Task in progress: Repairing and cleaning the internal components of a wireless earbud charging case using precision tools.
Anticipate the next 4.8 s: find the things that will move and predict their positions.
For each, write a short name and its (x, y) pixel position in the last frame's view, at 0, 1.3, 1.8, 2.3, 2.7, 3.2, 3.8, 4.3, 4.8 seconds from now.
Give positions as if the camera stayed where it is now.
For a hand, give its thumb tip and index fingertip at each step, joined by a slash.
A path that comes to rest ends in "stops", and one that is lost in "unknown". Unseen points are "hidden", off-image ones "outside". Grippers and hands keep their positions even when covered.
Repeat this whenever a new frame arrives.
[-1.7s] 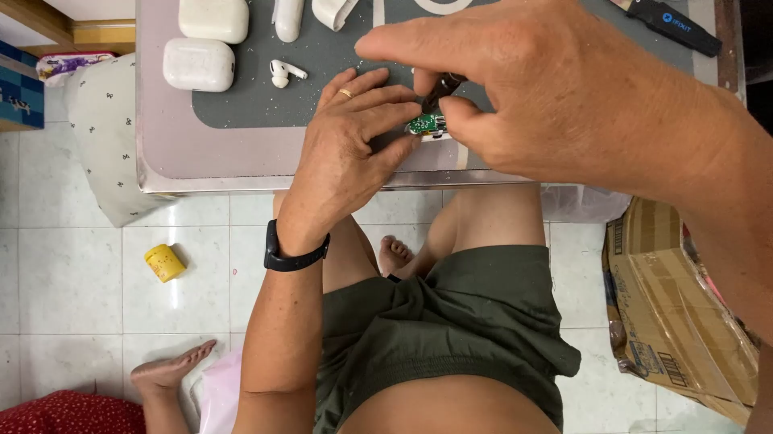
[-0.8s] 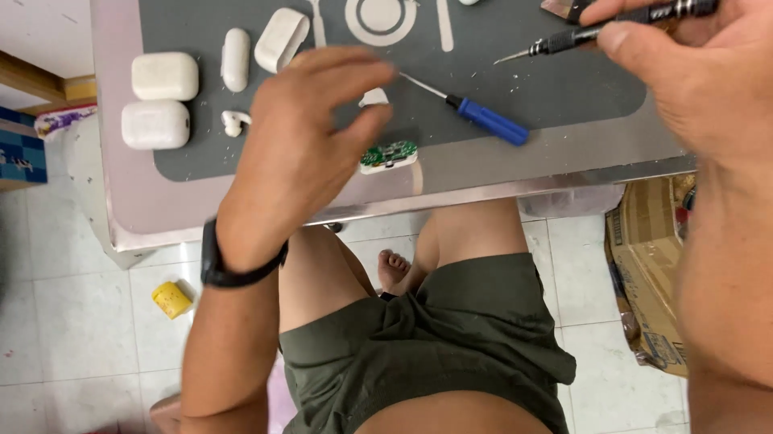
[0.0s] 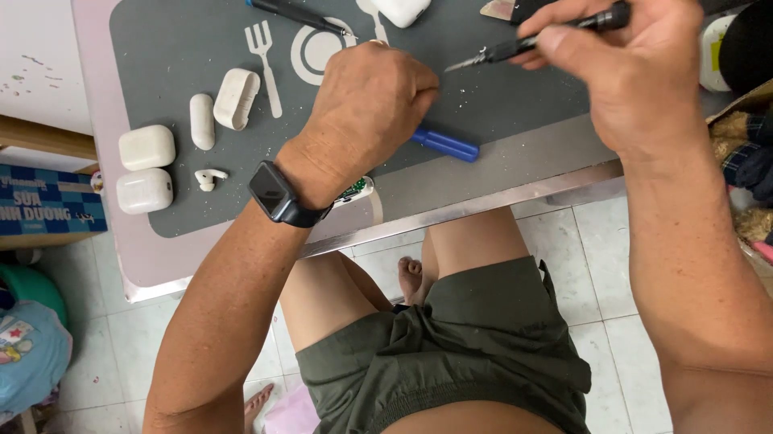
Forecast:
black precision screwdriver: (543, 39) (585, 23) (582, 97) (578, 187) (381, 182) (369, 182) (362, 183) (370, 188) (317, 209)
white charging case insert with green circuit board: (354, 190) (354, 190) (328, 170) (315, 168) (306, 166) (315, 170) (305, 171) (307, 175) (288, 172)
left hand: (417, 90)/(405, 107) (305, 183)/(300, 113) (317, 198)/(296, 148) (291, 191)/(275, 142) (284, 194)/(252, 139) (280, 195)/(262, 160) (265, 190)/(257, 175) (266, 194)/(261, 186) (247, 202)/(248, 198)
right hand: (545, 39)/(552, 12) (637, 40)/(610, 16) unknown

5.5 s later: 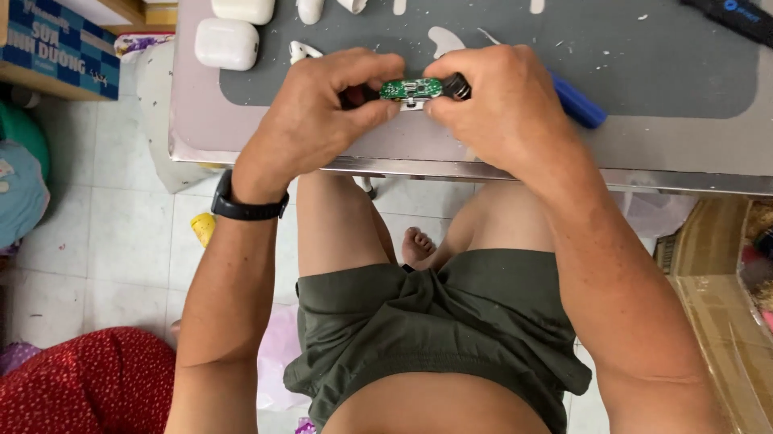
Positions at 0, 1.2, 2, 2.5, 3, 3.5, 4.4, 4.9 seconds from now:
black precision screwdriver: (458, 88) (469, 86) (472, 87) (474, 86) (480, 81) (494, 127) (489, 131) (496, 126)
white charging case insert with green circuit board: (412, 93) (420, 91) (418, 92) (419, 96) (426, 91) (434, 79) (430, 80) (442, 76)
left hand: (388, 110)/(398, 78) (400, 98)/(404, 86) (391, 101)/(391, 93) (381, 98)/(376, 104) (393, 94)/(400, 92) (396, 86)/(408, 75) (397, 67)/(400, 69) (397, 103)/(398, 85)
right hand: (439, 103)/(432, 73) (444, 101)/(438, 76) (443, 103)/(440, 80) (447, 103)/(442, 80) (456, 96)/(451, 84) (446, 90)/(433, 80) (446, 107)/(434, 91) (457, 101)/(450, 60)

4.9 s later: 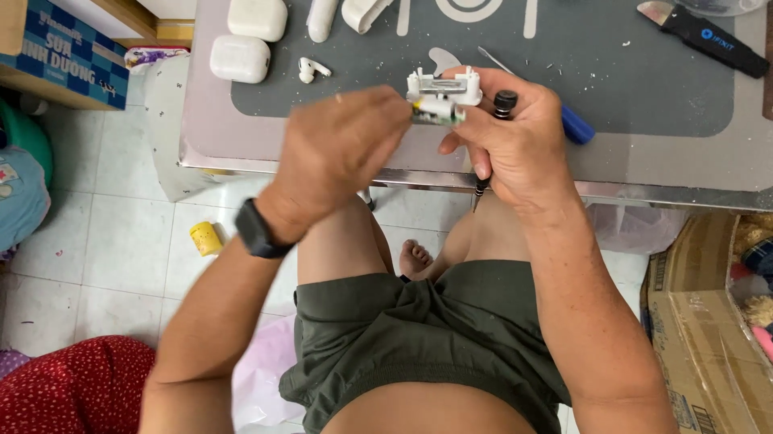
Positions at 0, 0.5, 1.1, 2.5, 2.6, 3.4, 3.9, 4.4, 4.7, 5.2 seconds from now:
white charging case insert with green circuit board: (442, 96) (447, 105) (446, 105) (445, 106) (444, 106) (447, 111) (451, 113) (445, 121) (439, 122) (433, 123)
small silver metal bar: (443, 84) (449, 87) (446, 88) (441, 92) (440, 92) (450, 97) (449, 97) (440, 106) (431, 107) (414, 102)
left hand: (399, 120)/(400, 104) (414, 148)/(414, 134) (417, 140)/(414, 104) (415, 142)/(411, 119) (413, 142)/(409, 120) (407, 147)/(407, 123) (415, 119)/(416, 85) (419, 104)/(422, 99) (405, 109)/(415, 103) (391, 103)/(398, 102)
right hand: (455, 119)/(450, 81) (456, 114)/(454, 77) (454, 114)/(455, 78) (451, 121)/(450, 82) (451, 122)/(450, 82) (457, 121)/(459, 82) (456, 119)/(452, 80) (444, 130)/(444, 90) (445, 133)/(442, 95) (442, 132)/(439, 97)

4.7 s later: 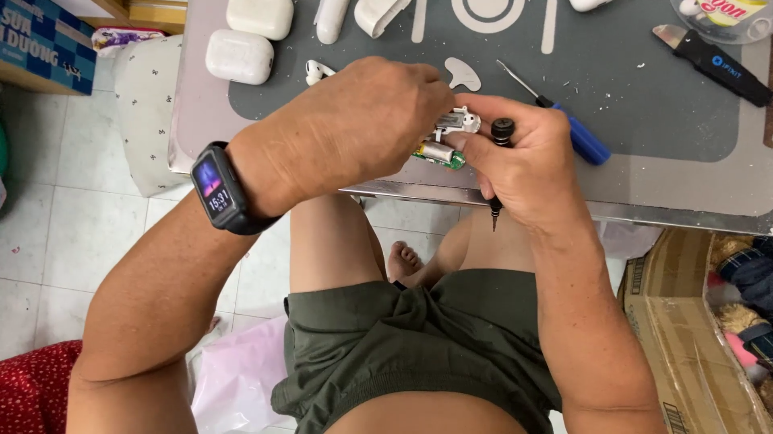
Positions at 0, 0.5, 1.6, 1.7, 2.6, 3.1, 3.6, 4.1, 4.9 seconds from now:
black precision screwdriver: (499, 170) (500, 171) (500, 170) (501, 170) (514, 143) (639, 199) (594, 223) (441, 218) (433, 231)
white charging case insert with green circuit board: (449, 134) (444, 135) (449, 129) (450, 128) (440, 118) (436, 127) stops
small silver metal bar: (447, 121) (430, 115) (361, 111) (362, 110) (356, 128) (356, 202) (369, 194) (366, 198) (362, 198)
left hand: (420, 121)/(430, 115) (405, 115)/(413, 113) (334, 124)/(362, 100) (334, 123)/(362, 99) (343, 146)/(350, 115) (358, 219)/(355, 204) (364, 212)/(373, 216) (363, 215)/(375, 224) (358, 214)/(368, 227)
right hand: (457, 145)/(454, 106) (454, 145)/(452, 108) (459, 139)/(455, 102) (461, 138)/(456, 101) (456, 129)/(453, 72) (720, 162)/(718, 103) (596, 194)/(564, 187) (412, 214)/(410, 202) (404, 213)/(396, 209)

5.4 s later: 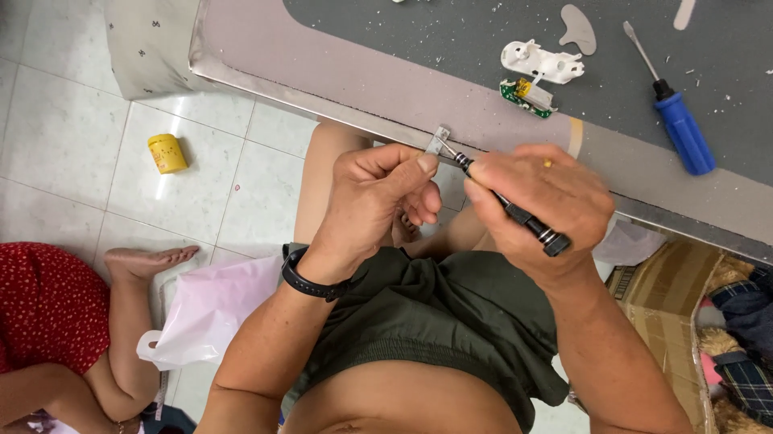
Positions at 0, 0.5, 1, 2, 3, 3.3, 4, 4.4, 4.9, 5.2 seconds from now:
right hand: (472, 176)/(477, 172) (470, 179)/(473, 173) (485, 170)/(487, 166) (483, 173)/(488, 165) (478, 182)/(488, 180) (484, 175)/(492, 167) (474, 180)/(481, 175) (480, 178)/(489, 169) (482, 179)/(488, 172) (477, 185)/(486, 180)

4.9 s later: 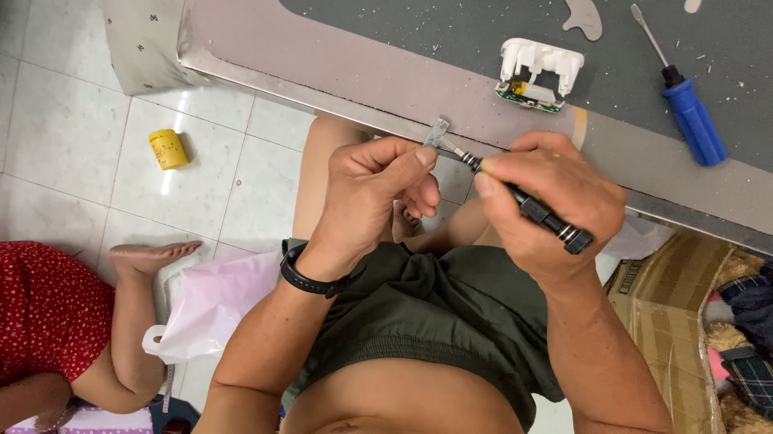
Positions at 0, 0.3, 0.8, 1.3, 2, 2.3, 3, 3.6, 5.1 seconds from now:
black precision screwdriver: (522, 199) (520, 201) (520, 202) (519, 202) (518, 200) (512, 203) (519, 204) (518, 208) (614, 245)
right hand: (481, 173)/(488, 165) (476, 179)/(486, 174) (478, 178)/(484, 176) (476, 173)/(484, 173) (474, 172)/(483, 166) (470, 181)/(475, 176) (476, 179)/(482, 176) (475, 181)/(480, 177) (617, 211)/(635, 181)

